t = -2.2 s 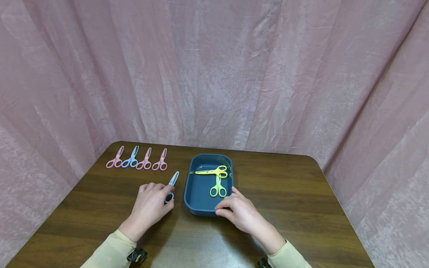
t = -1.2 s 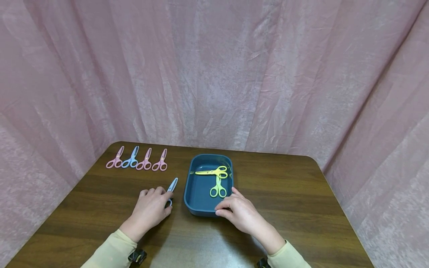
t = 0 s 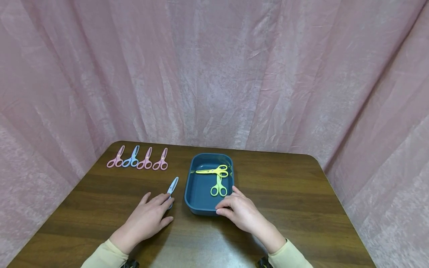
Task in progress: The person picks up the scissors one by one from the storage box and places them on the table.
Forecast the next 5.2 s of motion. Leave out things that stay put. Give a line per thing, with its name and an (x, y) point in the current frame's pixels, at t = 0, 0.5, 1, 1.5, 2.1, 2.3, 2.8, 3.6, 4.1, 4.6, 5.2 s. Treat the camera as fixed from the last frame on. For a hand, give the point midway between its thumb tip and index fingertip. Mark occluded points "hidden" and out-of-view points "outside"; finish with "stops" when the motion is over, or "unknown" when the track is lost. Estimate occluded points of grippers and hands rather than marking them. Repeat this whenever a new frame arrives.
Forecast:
light blue scissors: (170, 191) (170, 190) (172, 188) (175, 181) (178, 168) (178, 166) (178, 161) stops
left hand: (172, 208) (172, 209) (173, 207) (176, 197) (180, 182) (181, 179) (182, 174) (182, 172) (180, 168) (186, 164) (199, 169)

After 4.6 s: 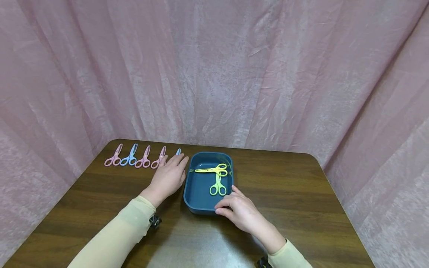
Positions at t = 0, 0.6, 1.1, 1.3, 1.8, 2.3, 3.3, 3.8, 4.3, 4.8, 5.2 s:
left hand: (185, 164) (199, 168) (209, 174) (211, 175) (212, 174) (213, 174) (212, 179) stops

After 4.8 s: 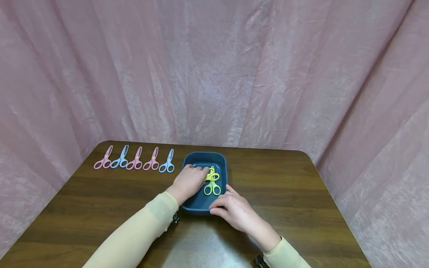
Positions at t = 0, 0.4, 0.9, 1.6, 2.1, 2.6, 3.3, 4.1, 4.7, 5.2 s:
yellow scissors: (208, 176) (207, 177) (208, 175) (206, 175) (201, 172) (194, 176) (172, 187) (160, 200) (159, 203) (159, 206)
left hand: (205, 176) (203, 177) (203, 176) (204, 175) (200, 172) (194, 177) (170, 186) (160, 198) (158, 201) (158, 204)

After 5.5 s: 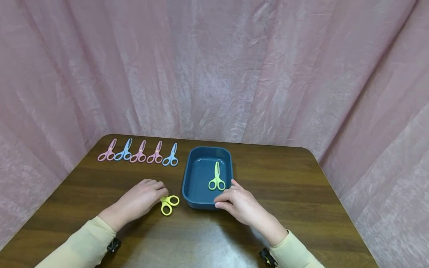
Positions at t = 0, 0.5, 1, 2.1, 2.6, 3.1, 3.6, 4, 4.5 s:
yellow scissors: (164, 199) (162, 200) (162, 200) (159, 197) (153, 194) (152, 194) (150, 194) (148, 193) (145, 192)
left hand: (162, 197) (161, 195) (162, 195) (172, 211) (164, 211) (162, 210) (158, 213) (158, 209) (153, 209)

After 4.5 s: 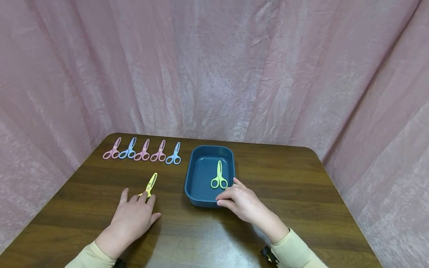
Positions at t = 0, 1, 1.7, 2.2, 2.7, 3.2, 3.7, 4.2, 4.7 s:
yellow scissors: (148, 189) (135, 183) (125, 180) (115, 178) (106, 177) (99, 177) stops
left hand: (156, 206) (139, 194) (130, 191) (120, 189) (112, 187) (106, 185) stops

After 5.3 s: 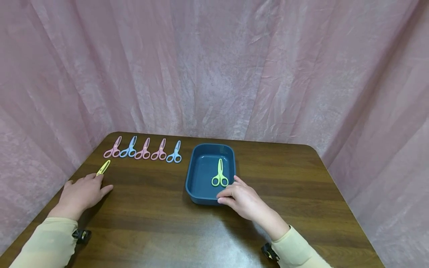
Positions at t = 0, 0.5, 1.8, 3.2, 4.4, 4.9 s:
left hand: (106, 181) (124, 177) (187, 171) (221, 182) (223, 184) (219, 185)

